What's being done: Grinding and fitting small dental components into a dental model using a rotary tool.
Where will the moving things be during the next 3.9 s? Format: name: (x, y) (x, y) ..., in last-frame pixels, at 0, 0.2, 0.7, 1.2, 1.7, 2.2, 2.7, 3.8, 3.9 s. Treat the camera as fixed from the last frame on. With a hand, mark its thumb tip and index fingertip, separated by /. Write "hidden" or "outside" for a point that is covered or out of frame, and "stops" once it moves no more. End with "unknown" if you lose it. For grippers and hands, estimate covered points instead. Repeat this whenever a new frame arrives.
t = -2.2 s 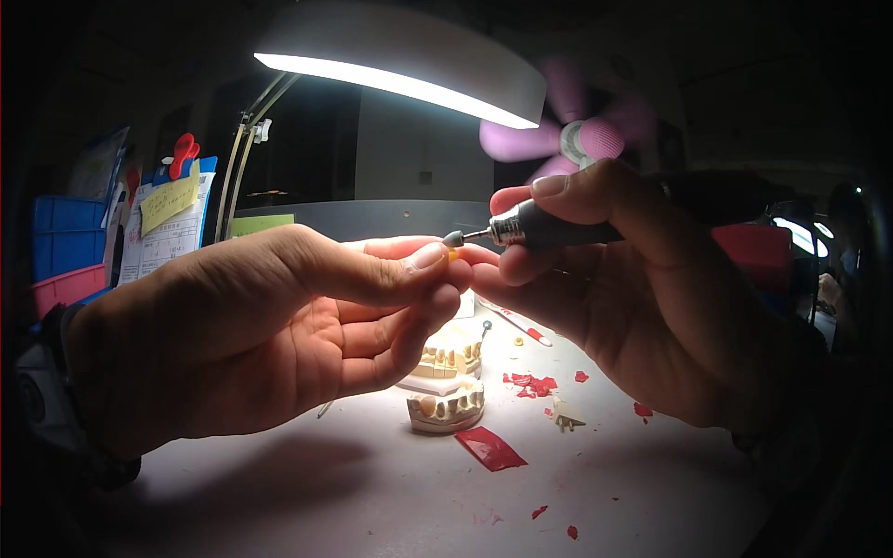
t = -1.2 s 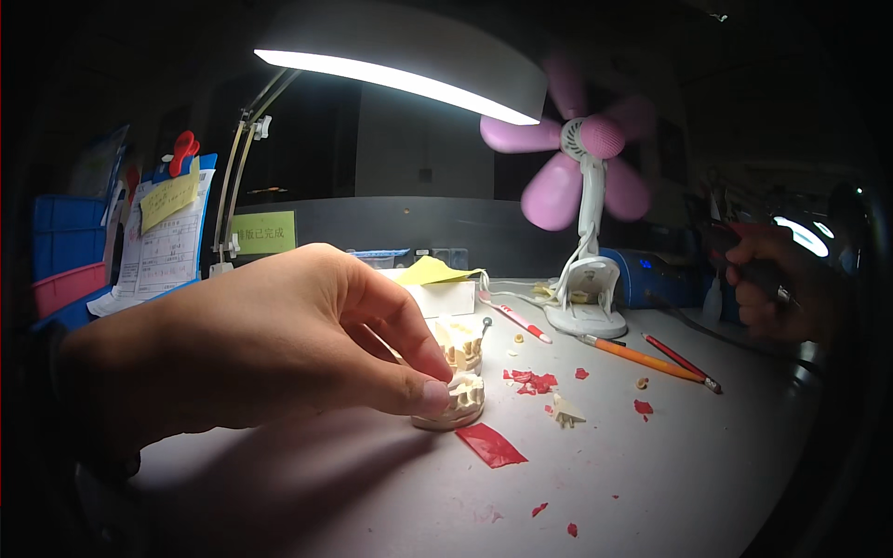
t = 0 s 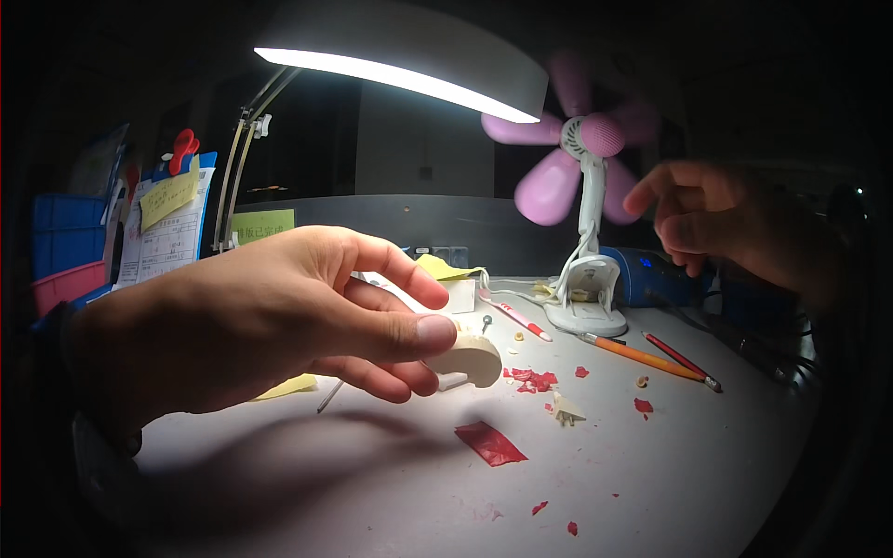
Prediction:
partial plaster dental model: (465, 359) (464, 281) (480, 277) (482, 271) (482, 269) (423, 407) (436, 426) stops
red articulating paper strip: (490, 444) (490, 444) (490, 444) (490, 444) (490, 444) (488, 444) (497, 345) (475, 352) (472, 367)
left hand: (456, 338)/(433, 313) (442, 250)/(452, 266) (466, 255)/(461, 265) (470, 257)/(468, 247) (484, 262)/(475, 235) (425, 445)/(419, 380) (413, 430)/(441, 405) (468, 400)/(443, 412) (468, 400)/(440, 411)
right hand: (660, 236)/(646, 219) (464, 308)/(465, 263) (463, 302)/(482, 299) (471, 314)/(516, 290) (478, 311)/(521, 282) (511, 429)/(495, 415) (513, 331)/(503, 345) (493, 364)/(470, 360) (492, 369)/(468, 371)

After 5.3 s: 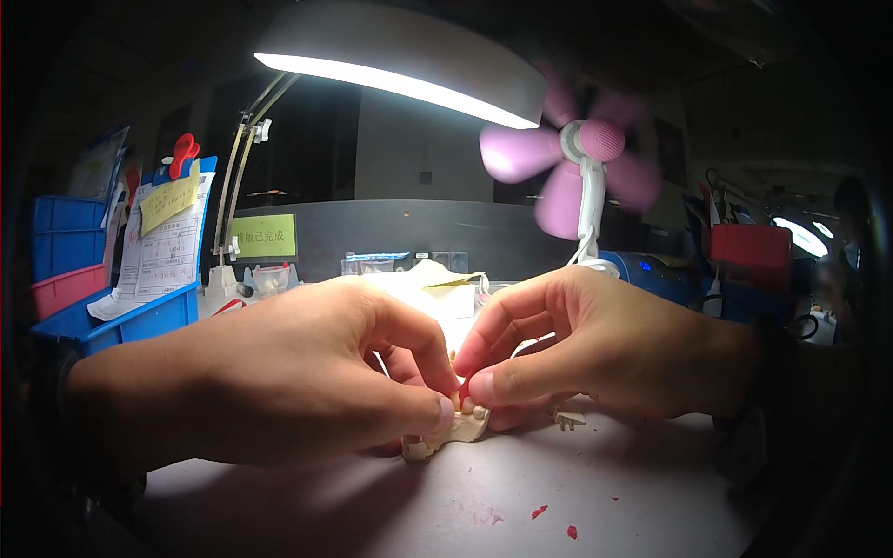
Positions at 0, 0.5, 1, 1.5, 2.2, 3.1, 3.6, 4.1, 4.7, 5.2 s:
black rotary handpiece: hidden hidden hidden hidden hidden hidden (764, 364) (613, 163) (592, 187) (585, 197)
red articulating paper strip: (465, 386) (465, 387) (463, 388) (466, 387) hidden (506, 408) stops
left hand: (456, 424)/(441, 414) (449, 426)/(435, 421) (456, 422)/(436, 422) (471, 407)/(449, 419) (468, 410)/(451, 419) (402, 215)/(438, 225) (411, 203)/(449, 219) unknown
right hand: (479, 393)/(463, 384) (476, 397)/(465, 391) (474, 395)/(463, 393) (474, 389)/(468, 394) (474, 392)/(472, 396) (571, 264)/(569, 290) (745, 349)/(766, 358) (627, 117)/(596, 175) (551, 151)/(500, 175) (544, 170)/(499, 180)

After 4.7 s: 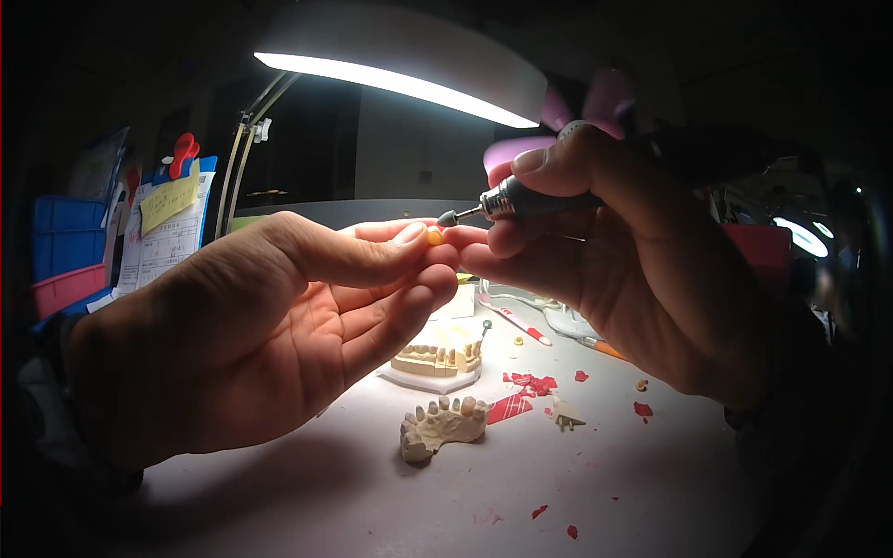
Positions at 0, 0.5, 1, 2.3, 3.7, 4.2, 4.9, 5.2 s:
black rotary handpiece: (593, 187) (586, 196) (586, 200) (586, 200) (753, 355) (761, 365) stops
right hand: (552, 151)/(501, 174) (546, 169)/(500, 179) (542, 170)/(499, 190) (546, 168)/(500, 197) (752, 365)/(755, 354) (747, 359)/(753, 344) (760, 362)/(757, 337) (749, 355)/(741, 337)

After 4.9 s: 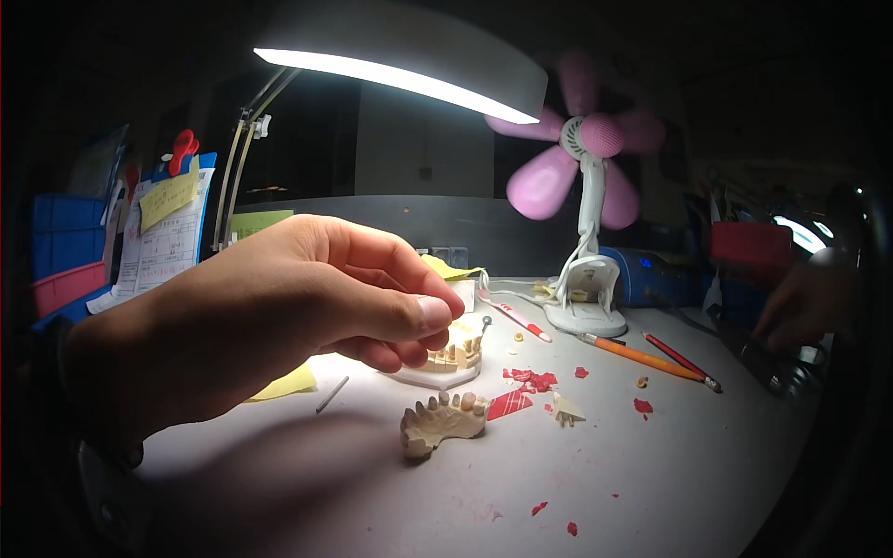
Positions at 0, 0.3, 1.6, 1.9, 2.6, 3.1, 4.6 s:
partial plaster dental model: (442, 424) (442, 424) (443, 434) (443, 435) (484, 300) (493, 287) (465, 242)
left hand: (459, 321)/(446, 318) (460, 326)/(447, 326) (461, 422)/(444, 406) (467, 425)/(450, 411) (503, 273)/(489, 295) (512, 231)/(494, 258) (532, 272)/(493, 237)
right hand: (760, 360)/(757, 335) (749, 353)/(741, 335) (481, 432)/(511, 422) (481, 431)/(506, 424) (524, 298)/(547, 305) (531, 258)/(554, 281) (539, 265)/(554, 276)

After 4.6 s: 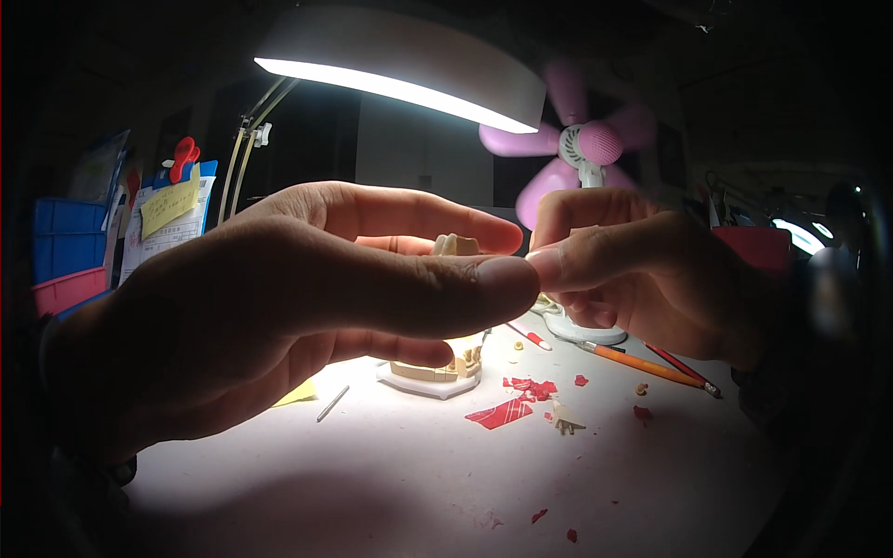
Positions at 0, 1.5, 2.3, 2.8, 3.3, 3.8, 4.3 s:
partial plaster dental model: (467, 251) (477, 275) (497, 275) (494, 272) (495, 272) (496, 273) (456, 368)
left hand: (534, 280)/(494, 245) (450, 272)/(458, 259) (503, 254)/(478, 253) (506, 252)/(481, 237) (506, 262)/(484, 242) (510, 271)/(483, 248) (451, 386)/(439, 346)
right hand: (540, 273)/(555, 284) (527, 273)/(530, 288) (496, 308)/(499, 289) (497, 299)/(502, 259) (503, 304)/(503, 260) (502, 306)/(502, 262) (528, 377)/(519, 360)

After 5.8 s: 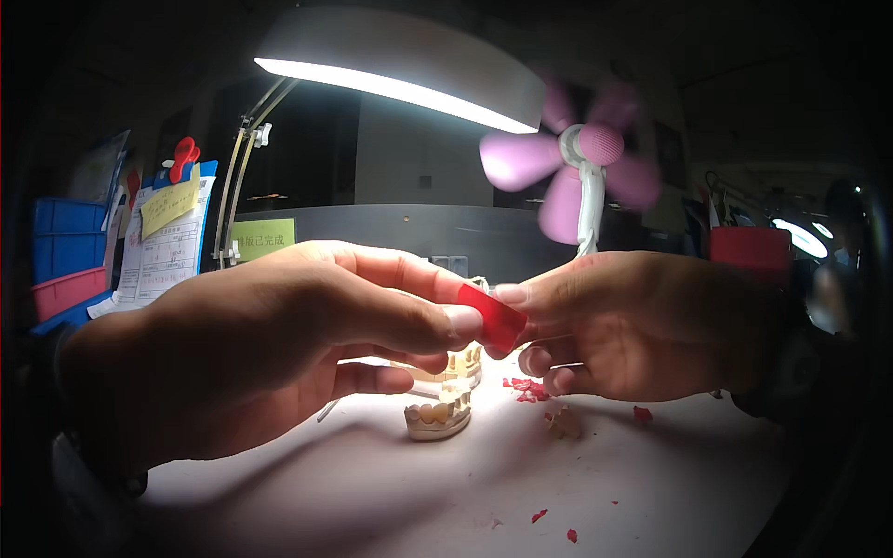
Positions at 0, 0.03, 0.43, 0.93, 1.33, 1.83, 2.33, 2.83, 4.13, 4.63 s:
small yellowish dental crown: (427, 414) (427, 414) (427, 414) (454, 424) (473, 430) hidden hidden hidden hidden hidden
partial plaster dental model: (440, 414) (440, 414) (440, 414) (459, 445) (456, 460) (463, 457) stops
red articulating paper strip: (493, 317) (489, 310) (468, 327) (505, 320) (507, 360) (490, 400) (487, 415) (487, 425) stops
left hand: (494, 337)/(483, 316) (493, 339)/(481, 319) (473, 379)/(459, 345) (474, 409)/(463, 357) (469, 446)/(451, 438) (491, 435)/(453, 439) (479, 430)/(455, 430) (482, 441)/(455, 446) (470, 448)/(452, 444) (468, 445)/(447, 443)
right hand: (509, 288)/(476, 322) (508, 280)/(476, 318) (490, 368)/(492, 375) (523, 326)/(524, 340) (530, 362)/(521, 359) (514, 399)/(493, 397) (513, 409)/(495, 407) (507, 412)/(488, 403) (508, 417)/(494, 414) (506, 419)/(496, 415)

